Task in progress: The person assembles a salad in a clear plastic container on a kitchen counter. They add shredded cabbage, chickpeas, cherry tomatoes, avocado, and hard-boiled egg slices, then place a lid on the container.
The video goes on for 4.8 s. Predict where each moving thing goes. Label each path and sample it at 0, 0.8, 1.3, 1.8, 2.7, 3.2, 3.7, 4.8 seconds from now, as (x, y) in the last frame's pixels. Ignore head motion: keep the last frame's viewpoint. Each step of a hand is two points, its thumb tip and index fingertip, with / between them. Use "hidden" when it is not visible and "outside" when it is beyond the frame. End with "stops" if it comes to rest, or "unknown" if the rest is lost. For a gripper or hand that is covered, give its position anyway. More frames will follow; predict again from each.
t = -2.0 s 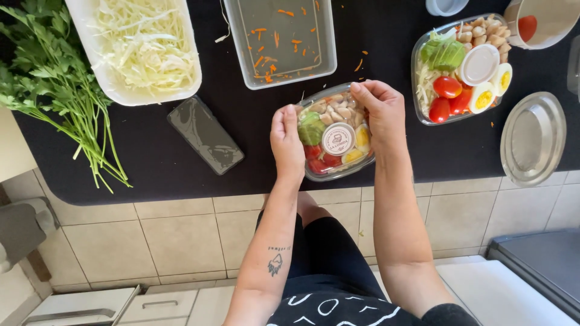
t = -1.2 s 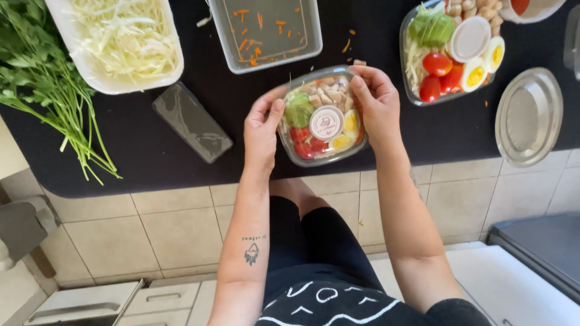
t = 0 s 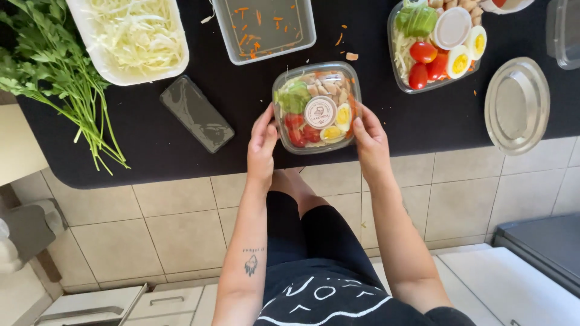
lidded clear salad container with round label: (317, 108) hidden hidden hidden outside outside outside outside
open salad container with chickpeas: (437, 43) (437, 43) (437, 43) (437, 43) (437, 43) (437, 43) (437, 43) (405, 56)
left hand: (273, 126)/(270, 107) outside/(398, 210) unknown

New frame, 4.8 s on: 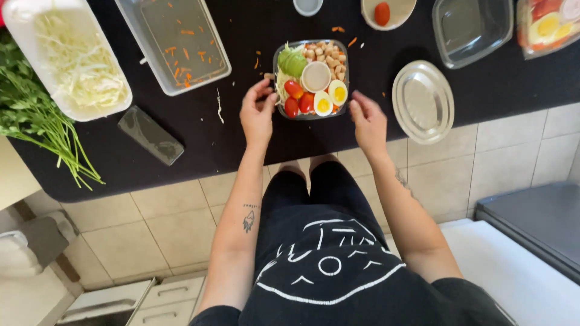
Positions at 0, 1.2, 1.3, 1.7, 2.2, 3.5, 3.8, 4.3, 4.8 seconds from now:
left hand: (276, 97)/(268, 83) (293, 111)/(293, 89) (294, 110)/(292, 89) (299, 118)/(291, 89) (300, 120)/(295, 107) (310, 85)/(316, 75) (318, 61)/(323, 53) (317, 59)/(314, 63) (310, 79)/(316, 76)
right hand: (354, 103)/(353, 95) (311, 91)/(306, 72) (311, 91)/(306, 72) (313, 92)/(313, 71) (327, 103)/(327, 100) (329, 74)/(314, 59) (346, 76)/(334, 52) (330, 78)/(329, 61) (340, 77)/(335, 59)

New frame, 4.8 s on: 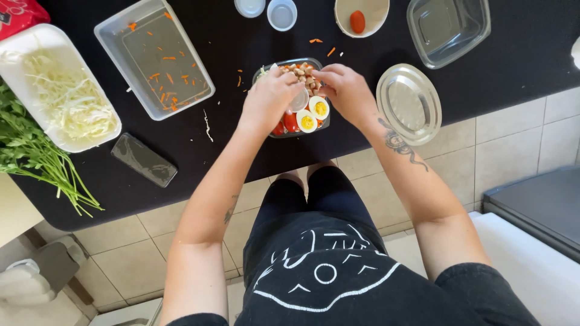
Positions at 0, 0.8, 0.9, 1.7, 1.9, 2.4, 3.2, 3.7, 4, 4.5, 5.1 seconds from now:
hard-boiled egg half: (319, 108) (319, 108) (319, 108) (317, 110) (317, 112) (317, 111) (346, 103) (413, 108) (414, 104) (422, 101) (420, 103)
hard-boiled egg half: (307, 121) (307, 121) (307, 121) (304, 123) (305, 126) (306, 125) (312, 126) (315, 122) (314, 126) (382, 113) (405, 97)
left hand: (290, 92)/(296, 89) (292, 110)/(296, 93) (297, 125)/(292, 108) (313, 135)/(296, 116) (315, 133)/(296, 117) (314, 131)/(300, 120) (314, 138)/(301, 117) (317, 136)/(310, 114) (316, 137)/(311, 115) (382, 127)/(384, 101) (322, 147)/(321, 123)
right hand: (321, 87)/(313, 70) (320, 88)/(317, 79) (321, 106)/(318, 87) (308, 124)/(319, 98) (307, 119)/(318, 99) (313, 126)/(313, 102) (347, 118)/(343, 97) (409, 120)/(419, 98) (410, 117)/(423, 94) (420, 112)/(456, 83) (349, 138)/(338, 124)

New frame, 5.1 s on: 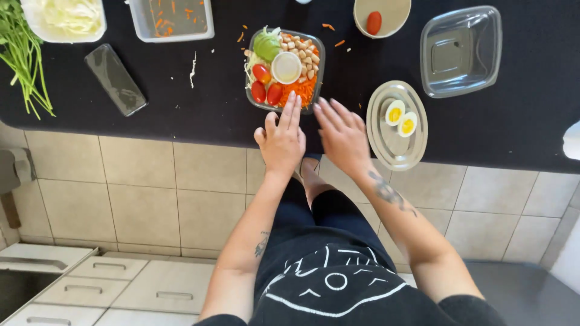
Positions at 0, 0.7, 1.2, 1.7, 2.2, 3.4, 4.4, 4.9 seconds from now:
hard-boiled egg half: (408, 125) (408, 125) (408, 125) (408, 125) (408, 125) (408, 125) (408, 128) (368, 115)
hard-boiled egg half: (395, 113) (395, 113) (395, 113) (395, 113) (395, 113) hidden hidden (313, 109)
left hand: (294, 128)/(299, 98) (288, 127)/(291, 93) (288, 115)/(293, 95) (293, 93)/(290, 88) (284, 80)/(280, 75) (257, 81)/(252, 73) (387, 132)/(401, 107) (317, 123)/(312, 96)
right hand: (323, 128)/(316, 106) (311, 114)/(295, 94) (313, 114)/(298, 93) (298, 89)/(306, 86) (308, 82)/(313, 78) (360, 77)/(362, 69) (400, 140)/(413, 114) (361, 128)/(371, 101)

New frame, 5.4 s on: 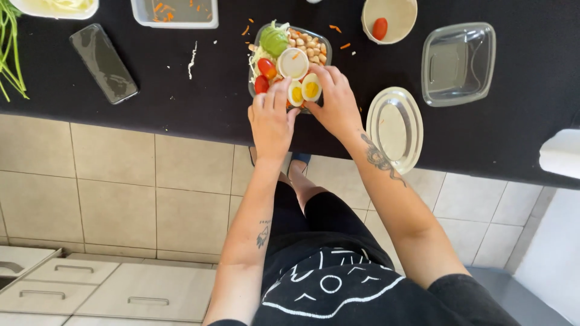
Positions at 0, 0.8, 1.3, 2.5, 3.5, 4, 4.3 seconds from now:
left hand: (298, 113)/(288, 79) (277, 101)/(270, 83) (282, 92)/(266, 65) (288, 97)/(285, 83) (293, 94)/(282, 73) (282, 106)/(273, 93) (283, 102)/(278, 92)
right hand: (310, 104)/(312, 69) (309, 100)/(314, 73) (305, 97)/(311, 72) (299, 102)/(314, 74) (305, 96)/(319, 79) (299, 99)/(313, 83) (300, 102)/(314, 81)

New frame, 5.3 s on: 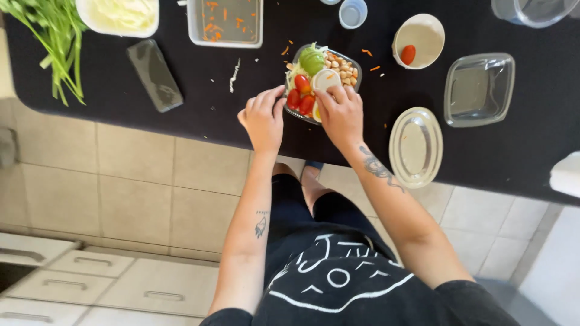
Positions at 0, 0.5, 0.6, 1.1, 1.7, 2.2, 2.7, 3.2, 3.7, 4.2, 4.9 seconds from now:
left hand: (285, 98)/(281, 86) (291, 84)/(291, 75) (291, 84)/(292, 74) (307, 85)/(307, 80) (289, 79)/(290, 65) (298, 35)/(314, 40) (307, 38)/(315, 43) (312, 48)/(319, 51) (322, 49)/(319, 52) (321, 42)/(319, 47) (292, 52)/(291, 47)
right hand: (319, 97)/(318, 96) (319, 98)/(322, 96) (321, 101)/(325, 100) (331, 106)/(334, 106) (341, 56)/(331, 39) (332, 54)/(323, 51) (348, 65)/(335, 48) (349, 111)/(347, 105) (348, 107)/(346, 102) (347, 85)/(347, 83) (332, 71)/(339, 74)

